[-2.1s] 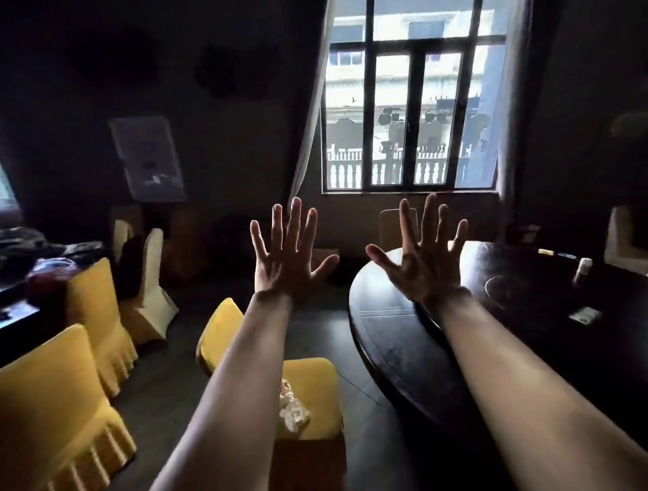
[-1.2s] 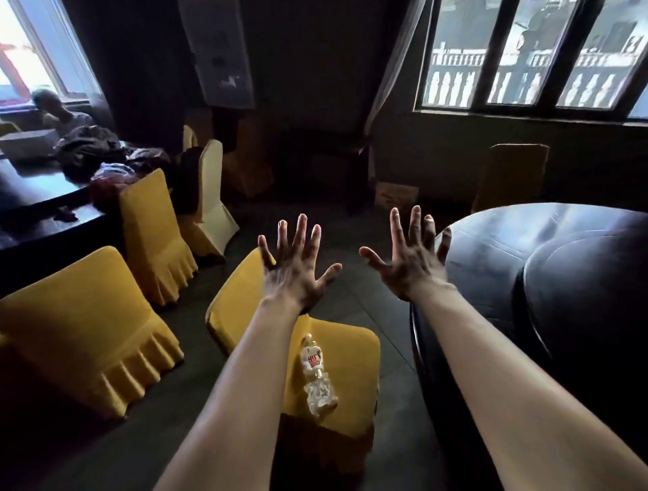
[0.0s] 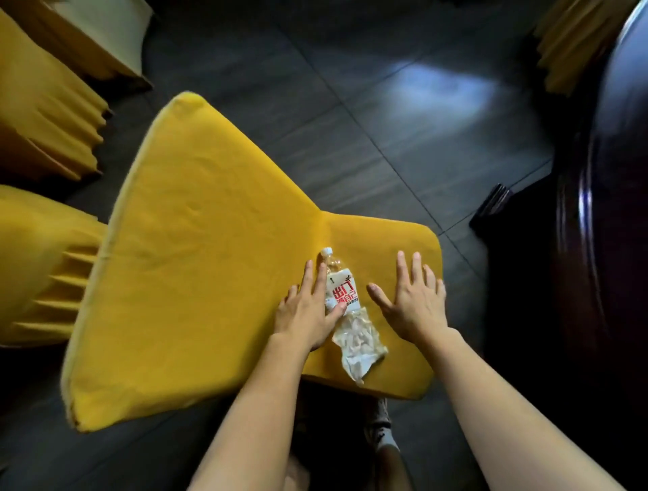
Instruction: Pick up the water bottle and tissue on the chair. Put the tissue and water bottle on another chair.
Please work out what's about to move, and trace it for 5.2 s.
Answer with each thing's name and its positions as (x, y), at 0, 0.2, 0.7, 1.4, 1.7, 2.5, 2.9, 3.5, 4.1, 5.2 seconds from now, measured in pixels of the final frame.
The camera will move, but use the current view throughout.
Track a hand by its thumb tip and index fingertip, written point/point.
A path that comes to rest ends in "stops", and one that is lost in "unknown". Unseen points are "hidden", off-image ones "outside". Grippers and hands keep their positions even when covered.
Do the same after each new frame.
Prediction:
clear plastic water bottle with red and white label: (342, 291) (342, 291) (343, 290) (345, 281) (325, 223) outside outside outside outside outside
large crumpled white tissue: (359, 345) (359, 345) (358, 352) (390, 311) (393, 232) outside outside outside outside outside
left hand: (344, 301)/(321, 261) (348, 313)/(328, 278) (364, 311)/(336, 271) (348, 298)/(334, 277) (329, 244)/(312, 214) outside outside outside outside outside
right hand: (371, 281)/(404, 250) (352, 317)/(384, 279) (360, 346)/(365, 312) (405, 307)/(388, 299) (382, 252)/(383, 244) outside outside outside outside outside

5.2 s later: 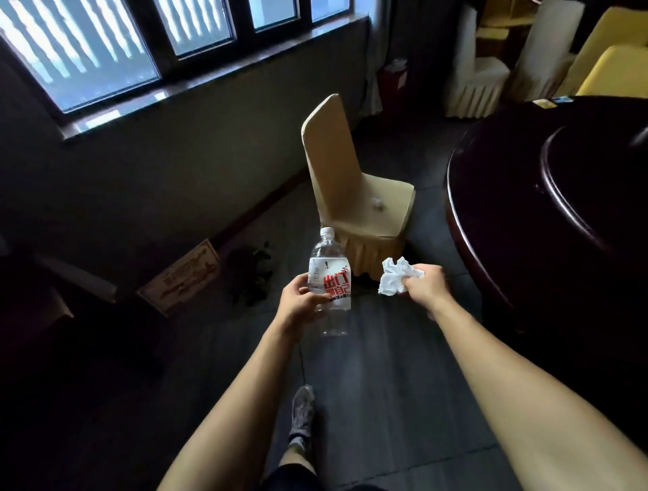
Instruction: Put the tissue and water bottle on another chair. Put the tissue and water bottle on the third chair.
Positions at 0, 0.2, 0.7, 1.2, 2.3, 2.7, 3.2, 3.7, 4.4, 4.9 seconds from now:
clear plastic water bottle with red and white label: (330, 282) (318, 236) (325, 182) (359, 145) (360, 185) (359, 187) (365, 155) (364, 83) (285, 39) (302, 35)
large crumpled white tissue: (398, 276) (383, 236) (385, 197) (407, 161) (371, 204) (368, 207) (382, 173) (386, 89) (315, 49) (330, 44)
left hand: (331, 301)/(325, 279) (316, 252)/(313, 236) (322, 193)/(321, 185) (355, 154)/(356, 147) (358, 189)/(359, 184) (357, 190)/(358, 186) (364, 160)/(364, 153) (363, 88)/(360, 80) (284, 46)/(283, 37) (301, 40)/(301, 34)
right hand: (402, 287)/(398, 285) (386, 246)/(381, 242) (387, 203)/(384, 202) (410, 166)/(408, 165) (375, 203)/(375, 200) (371, 207)/(371, 204) (388, 173)/(387, 170) (387, 91)/(388, 95) (317, 54)/(315, 52) (330, 47)/(331, 51)

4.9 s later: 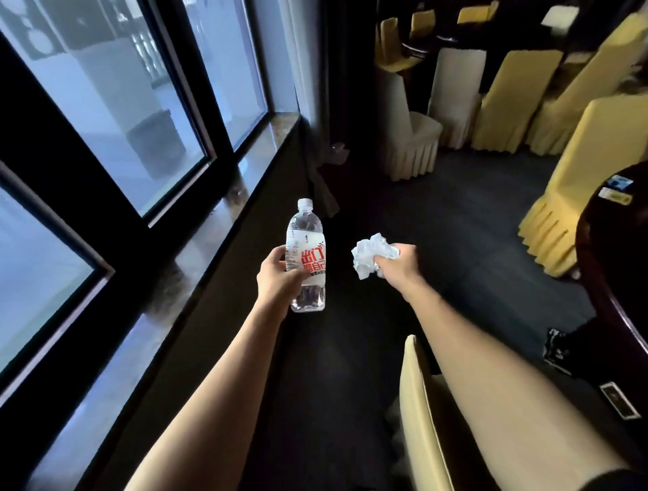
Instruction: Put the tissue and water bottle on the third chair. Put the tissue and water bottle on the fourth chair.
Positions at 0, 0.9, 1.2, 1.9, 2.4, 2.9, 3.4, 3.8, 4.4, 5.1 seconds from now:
clear plastic water bottle with red and white label: (306, 256) (354, 148) (381, 136) (455, 104) (499, 86) (545, 84) (610, 92) (634, 103) (641, 147) (621, 173)
large crumpled white tissue: (373, 254) (398, 153) (420, 146) (492, 108) (530, 99) (576, 105) (640, 108) outside (622, 168) (609, 190)
left hand: (310, 273)/(298, 251) (353, 154)/(351, 144) (378, 141)/(378, 133) (450, 108)/(452, 101) (492, 91)/(497, 86) (537, 86)/(542, 86) (600, 95)/(607, 91) (628, 103)/(637, 101) (637, 144)/(646, 147) (613, 170)/(621, 172)
right hand: (379, 264)/(380, 266) (403, 158)/(401, 159) (424, 149)/(423, 153) (496, 110)/(493, 113) (532, 97)/(533, 102) (578, 102)/(578, 108) (642, 106)/(643, 111) outside (626, 167)/(629, 172) (614, 192)/(616, 194)

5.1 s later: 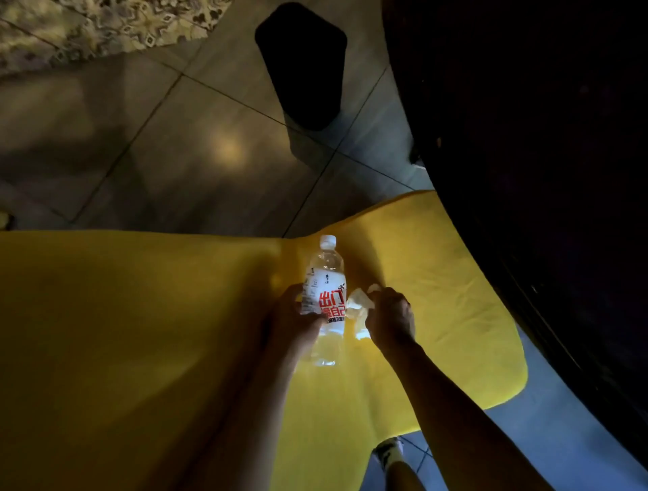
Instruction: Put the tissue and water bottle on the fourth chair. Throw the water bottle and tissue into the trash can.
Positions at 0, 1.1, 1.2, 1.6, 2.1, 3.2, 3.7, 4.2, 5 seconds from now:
clear plastic water bottle with red and white label: (326, 301) hidden hidden outside outside outside outside outside outside
large crumpled white tissue: (359, 313) (15, 343) outside outside outside outside outside outside outside
right hand: (375, 307)/(368, 295) outside/(73, 320) outside outside outside outside outside outside outside

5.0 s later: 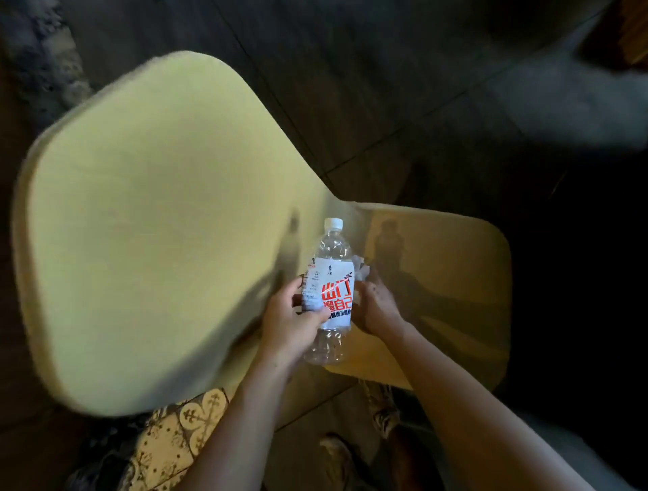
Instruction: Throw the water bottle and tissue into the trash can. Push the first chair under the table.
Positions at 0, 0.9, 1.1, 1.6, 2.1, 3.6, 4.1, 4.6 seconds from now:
clear plastic water bottle with red and white label: (330, 292) (413, 359) (495, 451) outside outside hidden hidden hidden
large crumpled white tissue: (357, 294) (466, 396) outside outside outside hidden hidden hidden
left hand: (328, 314)/(313, 276) (404, 381)/(404, 333) (477, 474)/(489, 425) outside outside outside unknown
right hand: (352, 306)/(350, 286) (472, 410)/(476, 397) outside outside outside outside unknown

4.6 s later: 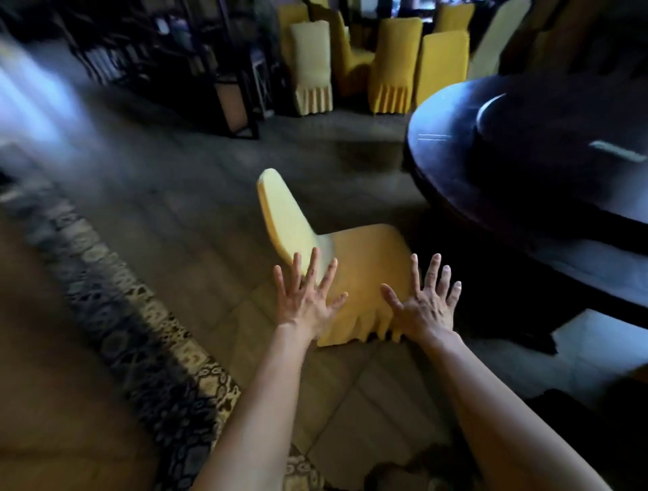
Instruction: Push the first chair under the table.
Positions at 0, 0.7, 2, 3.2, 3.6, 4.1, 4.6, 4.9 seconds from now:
round-backed chair with yellow cover: (339, 268) (339, 268) (322, 232) (375, 204) (405, 193) (421, 182) (416, 175) (395, 156)
left hand: (344, 289)/(333, 255) (227, 221)/(217, 199) (259, 172)/(282, 176) (348, 158)/(363, 169) (392, 151)/(401, 163) (419, 147)/(424, 158) (420, 153)/(427, 156) (392, 141)/(401, 140)
right hand: (385, 284)/(418, 255) (244, 216)/(268, 201) (267, 183)/(285, 196) (358, 171)/(370, 182) (402, 163)/(413, 174) (429, 161)/(442, 169) (428, 163)/(442, 174) (410, 146)/(429, 153)

